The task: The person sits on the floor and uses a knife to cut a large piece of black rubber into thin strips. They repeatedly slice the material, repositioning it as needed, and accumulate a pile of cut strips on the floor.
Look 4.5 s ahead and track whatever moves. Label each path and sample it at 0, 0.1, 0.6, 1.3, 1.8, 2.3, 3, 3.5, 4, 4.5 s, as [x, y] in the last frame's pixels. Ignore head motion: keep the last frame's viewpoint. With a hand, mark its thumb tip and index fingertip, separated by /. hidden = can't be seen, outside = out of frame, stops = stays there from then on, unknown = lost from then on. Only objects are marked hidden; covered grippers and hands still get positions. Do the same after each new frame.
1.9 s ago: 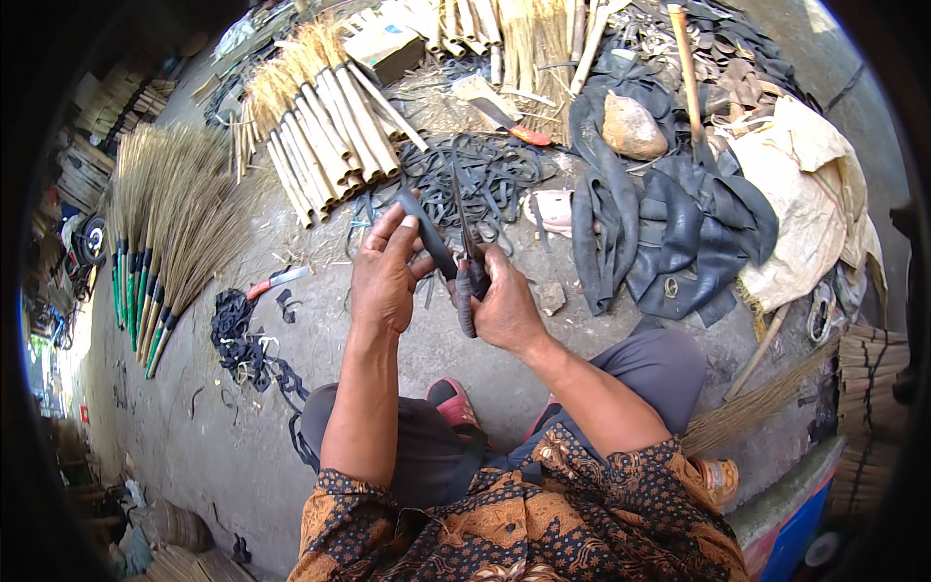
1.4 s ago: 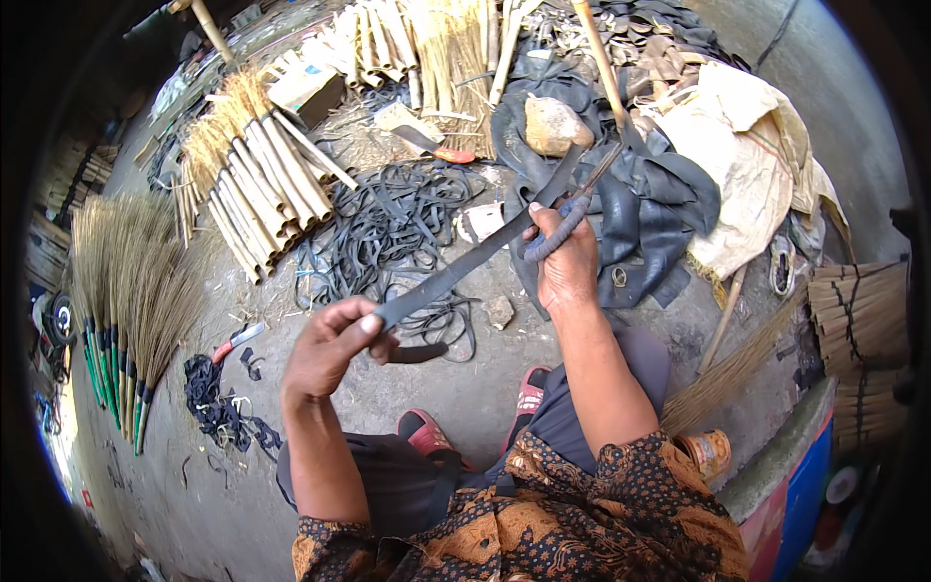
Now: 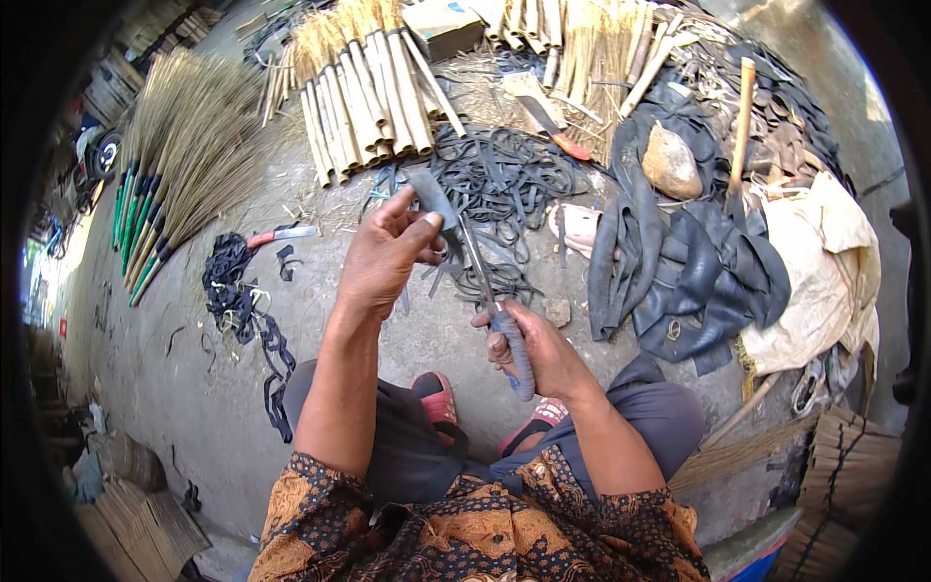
large scissors with wrapped handles: [493, 308] [492, 310] [503, 301] [497, 297] [496, 295] [502, 292] [495, 291] [496, 293] [500, 289] [501, 287]
short black rubber strip: [439, 211] [454, 213] [468, 225] [468, 230] [467, 229] [478, 241] [472, 237] [474, 242] stops
left hand: [439, 219]/[425, 191] [447, 223]/[436, 192] [471, 242]/[442, 206] [472, 239]/[481, 218] [470, 232]/[483, 215] [477, 241]/[489, 222] [471, 233]/[477, 208] [471, 230]/[485, 211] [477, 239]/[489, 217] [480, 245]/[488, 212]
right hand: [479, 345]/[481, 328] [479, 345]/[480, 329] [492, 337]/[491, 331] [480, 331]/[488, 315] [479, 328]/[485, 313] [475, 324]/[493, 310] [473, 321]/[486, 302] [479, 315]/[485, 303] [476, 317]/[491, 301] [478, 314]/[490, 298]

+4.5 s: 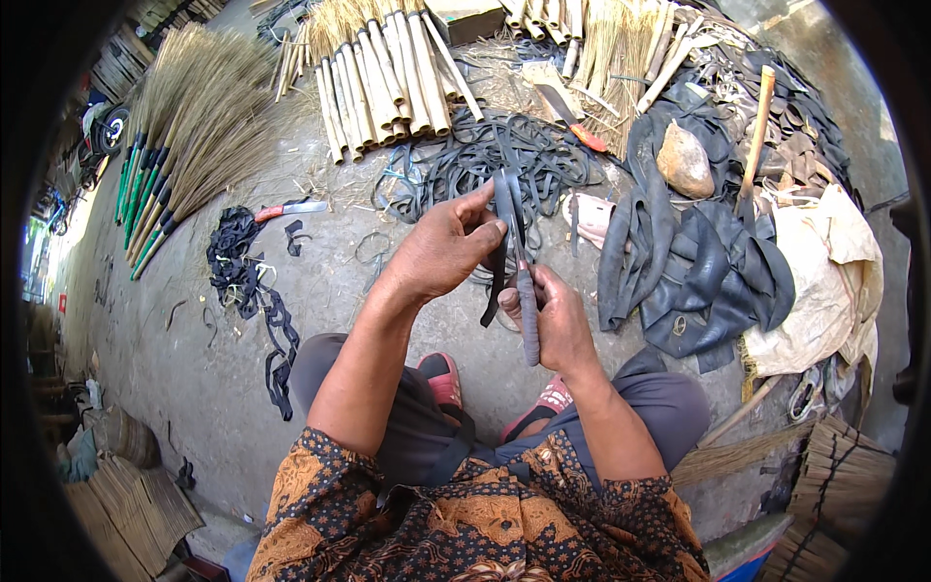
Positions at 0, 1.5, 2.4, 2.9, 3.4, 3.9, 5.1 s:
large scissors with wrapped handles: [522, 268] [508, 271] [505, 275] stops
short black rubber strip: [505, 218] [487, 212] [489, 213] [490, 214] [488, 205] stops
left hand: [505, 224]/[513, 192] [486, 209]/[498, 198] [489, 213]/[501, 191] [490, 222]/[504, 201] [486, 227]/[501, 209] [486, 226]/[501, 199] [487, 218]/[497, 190]
right hand: [499, 293]/[510, 278] [483, 300]/[502, 284] [481, 305]/[512, 295] [479, 302]/[516, 291] stops

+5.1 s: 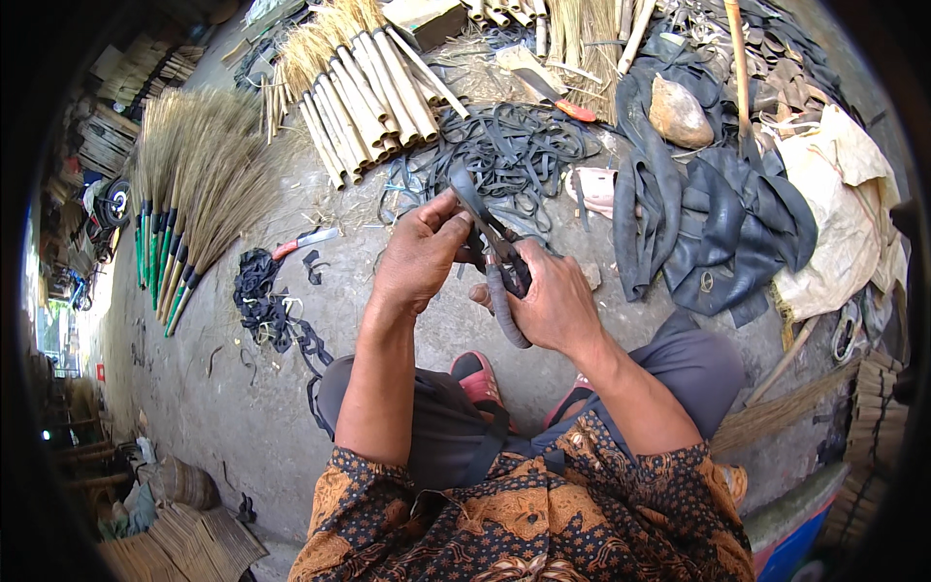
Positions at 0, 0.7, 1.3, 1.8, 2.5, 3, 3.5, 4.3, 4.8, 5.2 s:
large scissors with wrapped handles: [496, 259] [498, 259] [497, 258] [497, 256] [507, 244] [705, 203] [708, 204] [647, 187] [645, 185] [671, 178]
short black rubber strip: [467, 195] [466, 190] [467, 192] [472, 201] [488, 223] [453, 138] hidden hidden hidden hidden
left hand: [472, 212]/[478, 182] [474, 213]/[486, 190] [472, 211]/[489, 196] [470, 209]/[488, 200] [499, 235]/[508, 229] [396, 72]/[403, 72] [510, 232]/[493, 218] [499, 236]/[496, 233] [442, 178]/[432, 187] [394, 190]/[396, 202]
right hand: [474, 293]/[519, 266] [478, 296]/[518, 271] [477, 294]/[516, 271] [477, 293]/[511, 269] [485, 278]/[519, 273] [704, 202]/[661, 217] [691, 212]/[677, 216] [619, 200]/[633, 204] [621, 206]/[635, 197] [650, 188]/[652, 187]

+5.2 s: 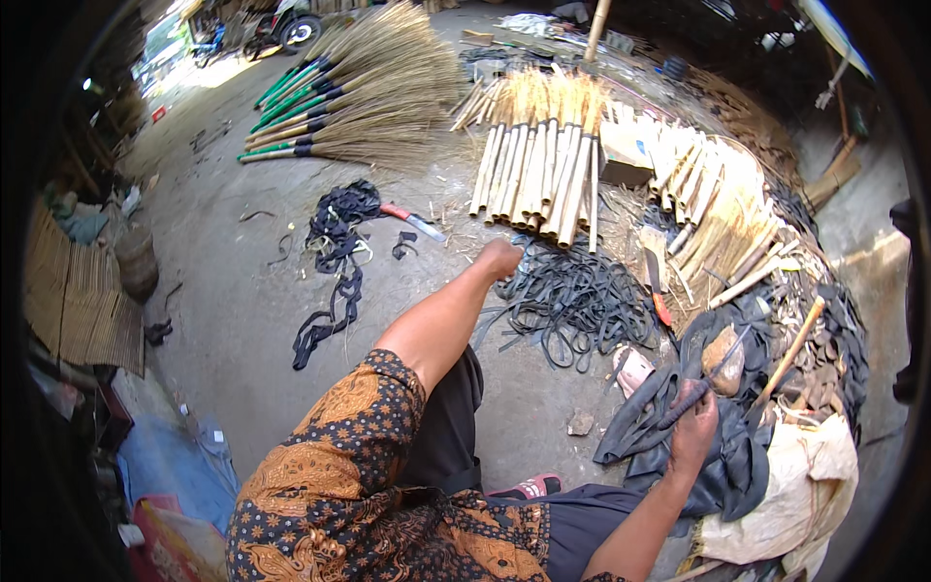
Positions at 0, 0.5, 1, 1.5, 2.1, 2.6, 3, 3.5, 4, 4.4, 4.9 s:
large scissors with wrapped handles: [701, 387] [675, 427] [680, 423] [675, 429] [668, 425] stops
left hand: [521, 257]/[514, 265] [530, 287]/[516, 295] [508, 281]/[499, 288] [522, 284]/[513, 289] [515, 279]/[507, 281] stops
right hand: [686, 385]/[686, 386] [666, 425]/[672, 434] [673, 420]/[676, 433] [670, 424]/[673, 437] [666, 429]/[668, 439] stops

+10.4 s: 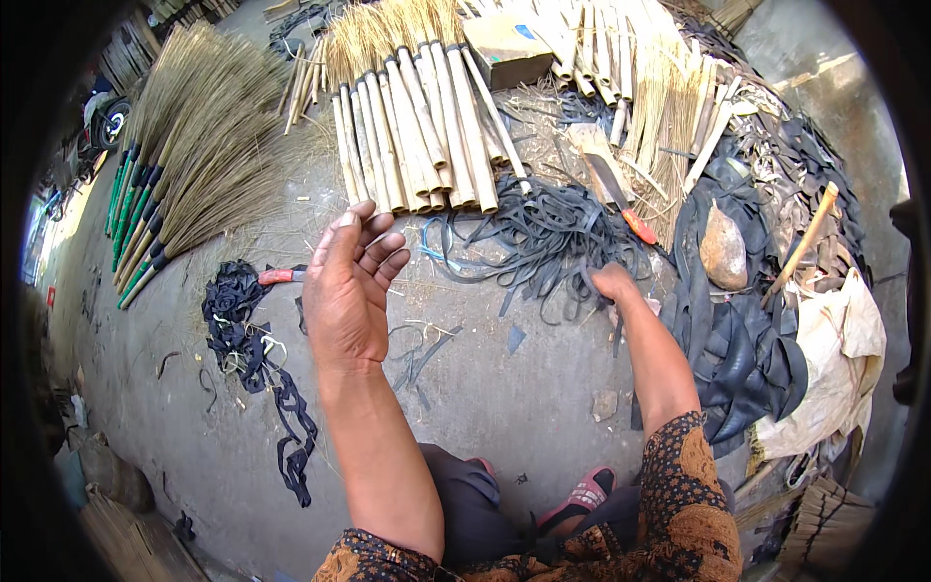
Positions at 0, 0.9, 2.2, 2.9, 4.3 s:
large scissors with wrapped handles: hidden [797, 391] [815, 451] [815, 445] [810, 415]
long black rubber inner tube: [695, 291] [695, 291] [680, 324] [683, 313] [623, 328]
left hand: [348, 217]/[366, 207] [454, 243]/[457, 240] [634, 423]/[612, 409] [648, 426]/[619, 421] [502, 474]/[484, 473]
right hand: [584, 274]/[602, 281] [789, 400]/[774, 384] [833, 449]/[826, 437] [830, 444]/[820, 430] [830, 408]/[816, 399]

